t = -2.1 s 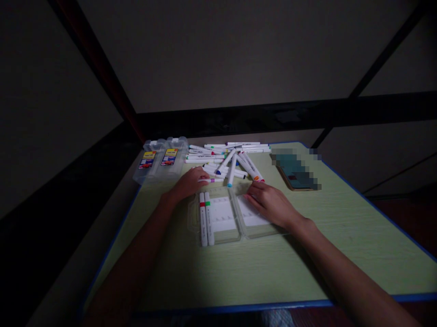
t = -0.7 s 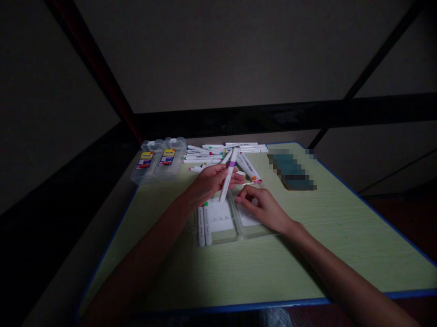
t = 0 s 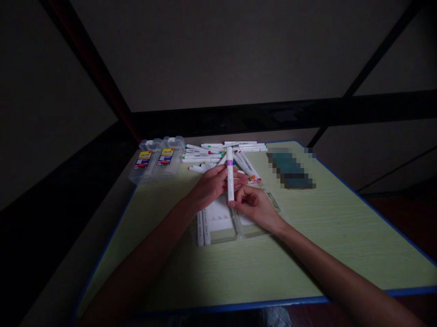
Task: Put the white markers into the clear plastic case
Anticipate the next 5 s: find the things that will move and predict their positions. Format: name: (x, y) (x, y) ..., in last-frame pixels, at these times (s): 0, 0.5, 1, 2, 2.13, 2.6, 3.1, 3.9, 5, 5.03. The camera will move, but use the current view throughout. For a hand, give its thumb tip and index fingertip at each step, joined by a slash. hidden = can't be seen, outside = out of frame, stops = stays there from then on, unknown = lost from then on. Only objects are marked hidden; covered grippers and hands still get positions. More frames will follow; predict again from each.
white marker with purple band: (230, 174) (226, 178) (223, 183) (223, 189) (223, 189) (223, 189) (222, 191) (220, 202) (220, 208) (218, 208)
left hand: (233, 168)/(238, 172) (229, 170)/(224, 153) (227, 173)/(220, 157) (228, 179)/(223, 163) (228, 179)/(223, 163) (227, 179)/(222, 162) (227, 175)/(220, 164) (221, 172)/(219, 174) (218, 186)/(218, 185) (217, 186)/(217, 185)
right hand: (229, 203)/(241, 205) (228, 205)/(240, 207) (226, 213)/(236, 214) (224, 221)/(230, 222) (224, 222)/(231, 222) (224, 221)/(232, 222) (225, 224)/(230, 225) (223, 233)/(232, 230) (224, 238)/(228, 233) (223, 238)/(227, 232)

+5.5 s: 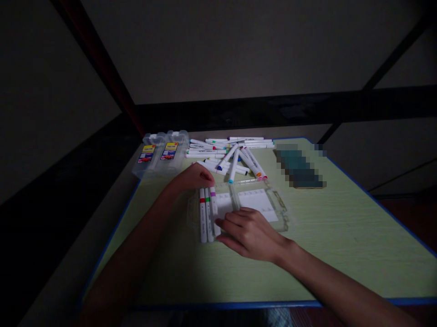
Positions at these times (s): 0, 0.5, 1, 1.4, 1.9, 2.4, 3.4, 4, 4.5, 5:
right hand: (218, 239)/(218, 229) (218, 242)/(217, 230) (220, 245)/(217, 232) (223, 244)/(216, 230) (224, 244)/(215, 228) (224, 243)/(215, 229) (225, 242)/(221, 240) stops

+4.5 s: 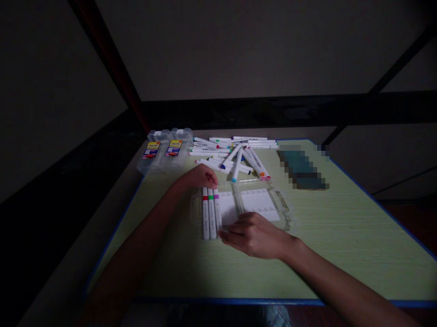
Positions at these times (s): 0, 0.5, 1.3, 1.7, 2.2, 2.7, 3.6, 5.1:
white marker with pink end: (214, 167) (214, 167) (215, 167) (214, 167) (213, 171) (214, 173) (216, 175) (227, 173)
left hand: (216, 190)/(217, 187) (216, 187)/(216, 186) (209, 165)/(211, 163) (205, 170)/(208, 165) (205, 173)/(209, 169) (208, 174)/(210, 173) (209, 175)/(210, 175) (222, 173)/(222, 174)
right hand: (227, 238)/(221, 237) (228, 238)/(222, 236) (226, 239)/(223, 237) (224, 242)/(225, 238) (226, 234)/(228, 232) (228, 230)/(230, 230) (231, 222)/(234, 225) (241, 204)/(237, 205)

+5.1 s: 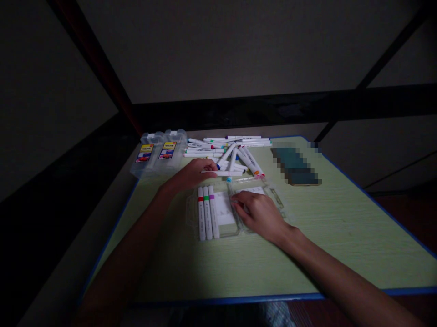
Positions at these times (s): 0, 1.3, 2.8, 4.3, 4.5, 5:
white marker with pink end: (222, 174) (246, 181) (243, 193) (226, 171) (225, 174) (224, 176)
left hand: (217, 174)/(217, 175) (245, 190)/(238, 178) (245, 183)/(245, 166) (223, 158)/(215, 142) (222, 158)/(215, 145) (223, 160)/(218, 148)
right hand: (236, 204)/(233, 205) (244, 183)/(242, 190) (238, 189)/(248, 198) (233, 197)/(241, 198) (230, 203)/(238, 202) (228, 208)/(234, 206)

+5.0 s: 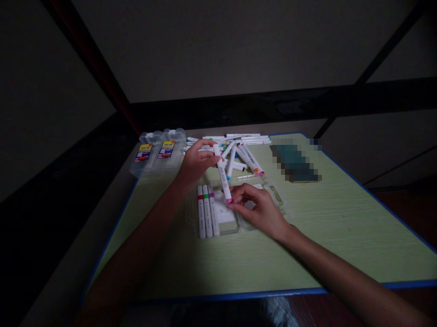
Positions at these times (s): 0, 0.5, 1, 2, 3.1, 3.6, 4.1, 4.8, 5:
white marker with pink end: (223, 174) (224, 175) (224, 180) (220, 195) (219, 208) stops
left hand: (221, 158)/(216, 147) (223, 159)/(217, 149) (224, 161)/(221, 153) (218, 168)/(218, 170) (213, 184)/(214, 188) unknown
right hand: (227, 206)/(234, 204) (228, 206)/(232, 205) (227, 210)/(238, 214) (224, 229)/(221, 225) (224, 236)/(228, 235) (223, 235)/(228, 235) (223, 235)/(228, 236) (226, 239)/(220, 233) (231, 241)/(222, 231)

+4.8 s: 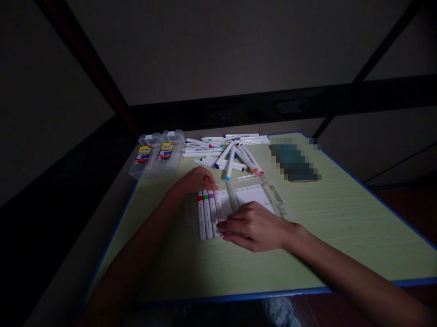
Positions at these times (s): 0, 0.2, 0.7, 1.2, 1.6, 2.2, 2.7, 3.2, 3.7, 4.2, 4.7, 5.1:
right hand: (226, 239)/(220, 234) (232, 241)/(222, 232) (238, 240)/(223, 226) (237, 237)/(222, 225) (236, 236)/(221, 225) (237, 235)/(223, 226) (238, 234)/(222, 229) stops

